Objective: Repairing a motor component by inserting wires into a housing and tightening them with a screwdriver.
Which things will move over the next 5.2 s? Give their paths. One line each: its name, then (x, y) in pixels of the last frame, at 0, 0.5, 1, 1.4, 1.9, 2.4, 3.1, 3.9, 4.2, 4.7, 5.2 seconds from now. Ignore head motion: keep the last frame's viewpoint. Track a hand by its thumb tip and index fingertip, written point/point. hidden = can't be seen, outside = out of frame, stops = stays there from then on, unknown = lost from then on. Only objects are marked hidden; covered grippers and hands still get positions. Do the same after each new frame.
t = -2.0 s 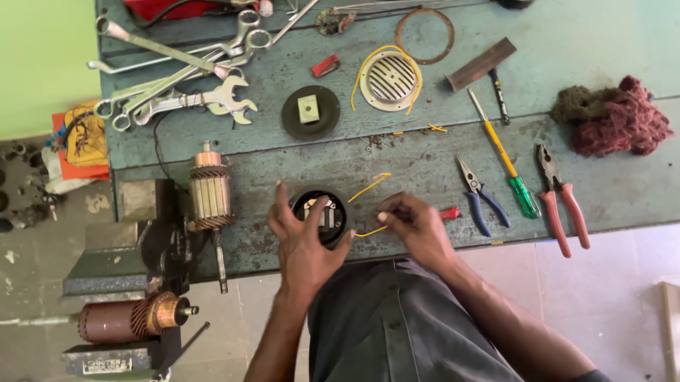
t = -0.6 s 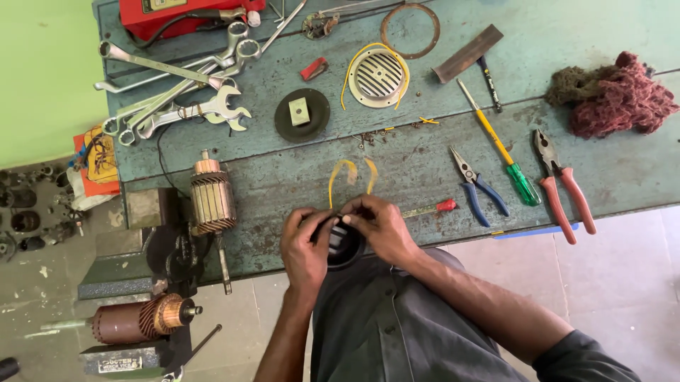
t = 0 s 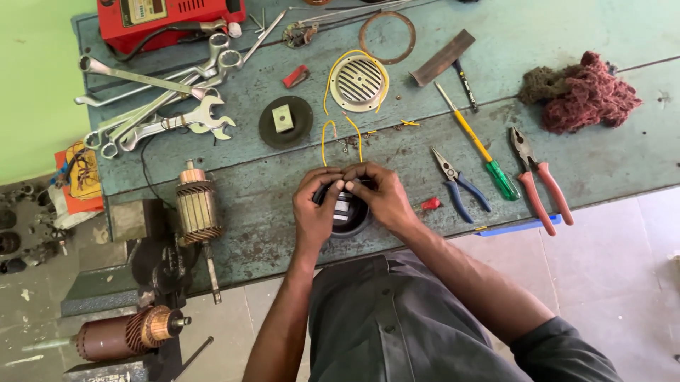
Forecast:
round black housing with yellow wires: (342, 209) (341, 209) (341, 210) (341, 210) (341, 209) (337, 208) (336, 211) (308, 186) (295, 181) stops
yellow screwdriver with green handle: (479, 145) (473, 143) (405, 211) (404, 208) (397, 210) (400, 214) (406, 236) (386, 233) (385, 223) (370, 223) (375, 220)
left hand: (341, 183)/(339, 174) (323, 180)/(327, 178) (330, 183)/(331, 176) (331, 184)/(333, 177) (333, 183)/(325, 162) (324, 200)/(317, 165) (324, 209)/(322, 189) (301, 200)/(277, 176) (286, 195)/(261, 175) (278, 198)/(250, 178) (283, 198)/(256, 178)
right hand: (348, 184)/(348, 179) (466, 148)/(482, 133) (423, 229)/(414, 210) (423, 224)/(414, 205) (406, 223)/(402, 206) (411, 228)/(405, 209) (416, 251)/(414, 234) (399, 248)/(395, 229) (395, 235)/(390, 220) (373, 236)/(369, 220) (372, 230)/(366, 212)

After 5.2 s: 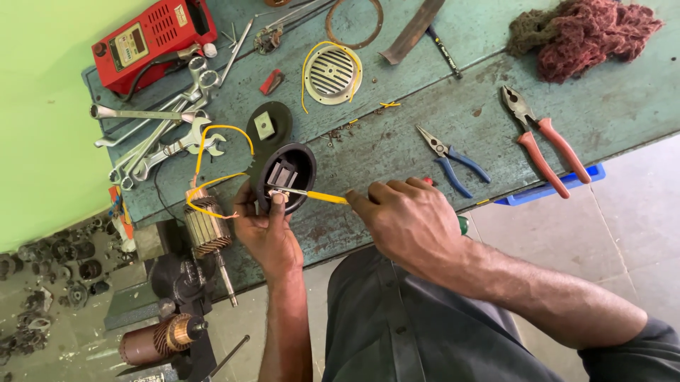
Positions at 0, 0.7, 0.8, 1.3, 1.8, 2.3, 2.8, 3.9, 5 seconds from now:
round black housing with yellow wires: (285, 178) (273, 185) (276, 182) (301, 182) (322, 181) (331, 179) (329, 183) (355, 185) (404, 194)
yellow screwdriver with green handle: (356, 203) (353, 213) (355, 215) (378, 225) (392, 214) (382, 202) (366, 208) (406, 214) (468, 223)
left hand: (280, 195)/(254, 181) (283, 198)/(256, 188) (285, 200)/(255, 190) (303, 205)/(276, 188) (328, 203)/(301, 184) (322, 192)/(307, 176) (323, 194)/(304, 182) (354, 202)/(319, 170) (336, 184)/(333, 177)
right hand: (362, 212)/(355, 195) (369, 214)/(352, 205) (364, 220)/(358, 212) (379, 221)/(375, 224) (392, 223)/(394, 214) (381, 214)/(384, 208) (356, 216)/(362, 211) (395, 214)/(402, 215) (415, 202)/(433, 214)

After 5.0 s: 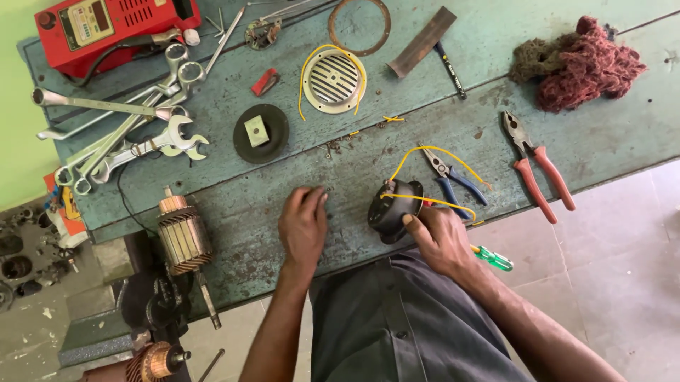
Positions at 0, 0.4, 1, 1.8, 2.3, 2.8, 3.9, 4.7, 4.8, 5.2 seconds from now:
round black housing with yellow wires: (394, 209) (392, 208) (390, 209) (387, 210) (388, 208) (388, 206) (360, 188) (337, 206) (339, 203) (357, 206)
yellow screwdriver with green handle: (457, 242) (459, 241) (463, 242) (462, 243) (461, 242) (463, 242) (459, 240) (434, 221) (441, 225) (427, 239)
left hand: (324, 196)/(322, 188) (343, 191)/(339, 186) (368, 207)/(371, 207) (365, 213)/(368, 208) (366, 212)/(368, 204) (362, 212)/(365, 202) (326, 194)/(335, 185) (304, 203)/(315, 195) (309, 204)/(321, 196) (323, 209)/(335, 204)
right hand: (407, 219)/(421, 230) (402, 217)/(417, 226) (394, 225)/(403, 218) (388, 229)/(400, 225) (389, 228)/(395, 219) (391, 224)/(403, 220) (449, 216)/(433, 195) (476, 271)/(479, 249) (492, 257)/(487, 244) (488, 269)/(523, 258)

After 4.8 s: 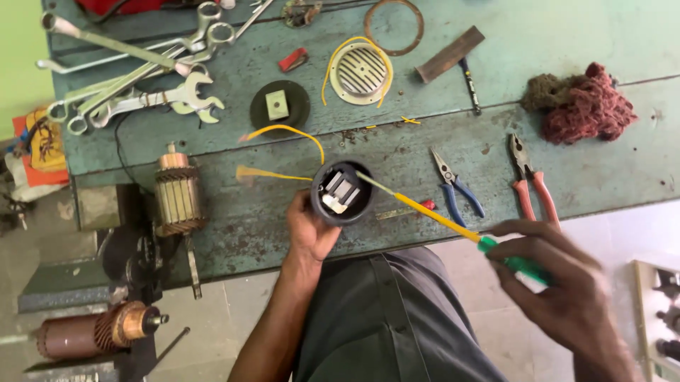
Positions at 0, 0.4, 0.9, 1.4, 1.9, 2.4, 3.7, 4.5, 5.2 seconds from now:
round black housing with yellow wires: (342, 193) (359, 199) (365, 202) (363, 206) (368, 206) (370, 203) (364, 202) stops
yellow screwdriver with green handle: (452, 225) (450, 230) (417, 243) (390, 248) (409, 235) (439, 222) (425, 236) (424, 221) (428, 222)
left hand: (312, 189)/(326, 184) (325, 196)/(338, 193) (331, 200)/(341, 199) (331, 199)/(348, 193) (336, 200)/(354, 188) (338, 195)/(353, 183) (333, 198)/(347, 186) (334, 191)/(350, 178) (334, 191)/(347, 181)
right hand: (496, 262)/(495, 248) (502, 267)/(553, 255) (444, 276)/(482, 257) (427, 300)/(415, 292) (443, 262)/(448, 226) (480, 252)/(522, 191) (446, 263)/(477, 214) (451, 247)/(487, 190) (460, 245)/(498, 189)

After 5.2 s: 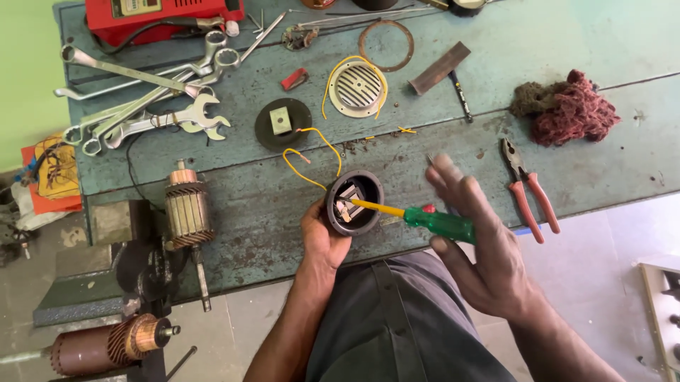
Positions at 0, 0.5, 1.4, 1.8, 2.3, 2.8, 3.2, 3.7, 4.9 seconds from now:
round black housing with yellow wires: (354, 203) (351, 204) (353, 200) (353, 204) (327, 213) (335, 208) (340, 206) (349, 200) (331, 202)
yellow screwdriver with green handle: (404, 213) (388, 217) (398, 212) (396, 218) (415, 238) (400, 257) (403, 259) (413, 256) (435, 227)
left hand: (323, 197)/(335, 187) (324, 198)/(337, 188) (324, 195)/(337, 186) (324, 196)/(339, 188) (296, 192)/(318, 186) (327, 196)/(324, 199) (335, 192)/(331, 194) (365, 218)/(345, 189) (327, 210)/(313, 186)
right hand: (435, 236)/(464, 178) (412, 239)/(424, 182) (407, 234)/(428, 186) (414, 247)/(427, 197) (451, 272)/(449, 249) (432, 277)/(421, 267) (426, 279)/(416, 275) (432, 284)/(431, 265) (451, 256)/(442, 254)

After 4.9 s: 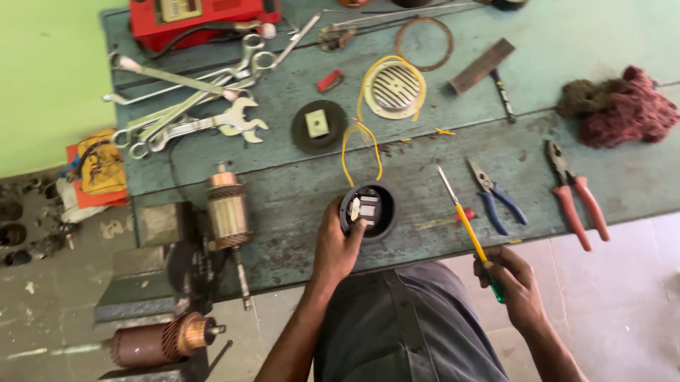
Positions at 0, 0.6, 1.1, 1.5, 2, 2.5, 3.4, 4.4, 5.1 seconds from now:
round black housing with yellow wires: (368, 211) (370, 213) (357, 215) (352, 218) (370, 226) (374, 230) (375, 227) (382, 215) (366, 221)
yellow screwdriver with green handle: (472, 235) (477, 207) (458, 197) (469, 209) (459, 239) (469, 244) (454, 259) (443, 268) (497, 205)
left hand: (364, 219)/(348, 196) (350, 228)/(332, 210) (353, 204)/(335, 198) (352, 211)/(336, 201) (374, 215)/(350, 211) (373, 217)/(351, 213) (378, 214)/(356, 209) (386, 211)/(368, 200) (371, 213)/(350, 197)
right hand: (490, 264)/(480, 261) (484, 240)/(479, 232) (478, 230)/(475, 208) (498, 243)/(493, 214) (495, 260)/(480, 242) (508, 266)/(483, 250) (485, 291)/(469, 261) (460, 289)/(449, 275) (505, 239)/(514, 219)

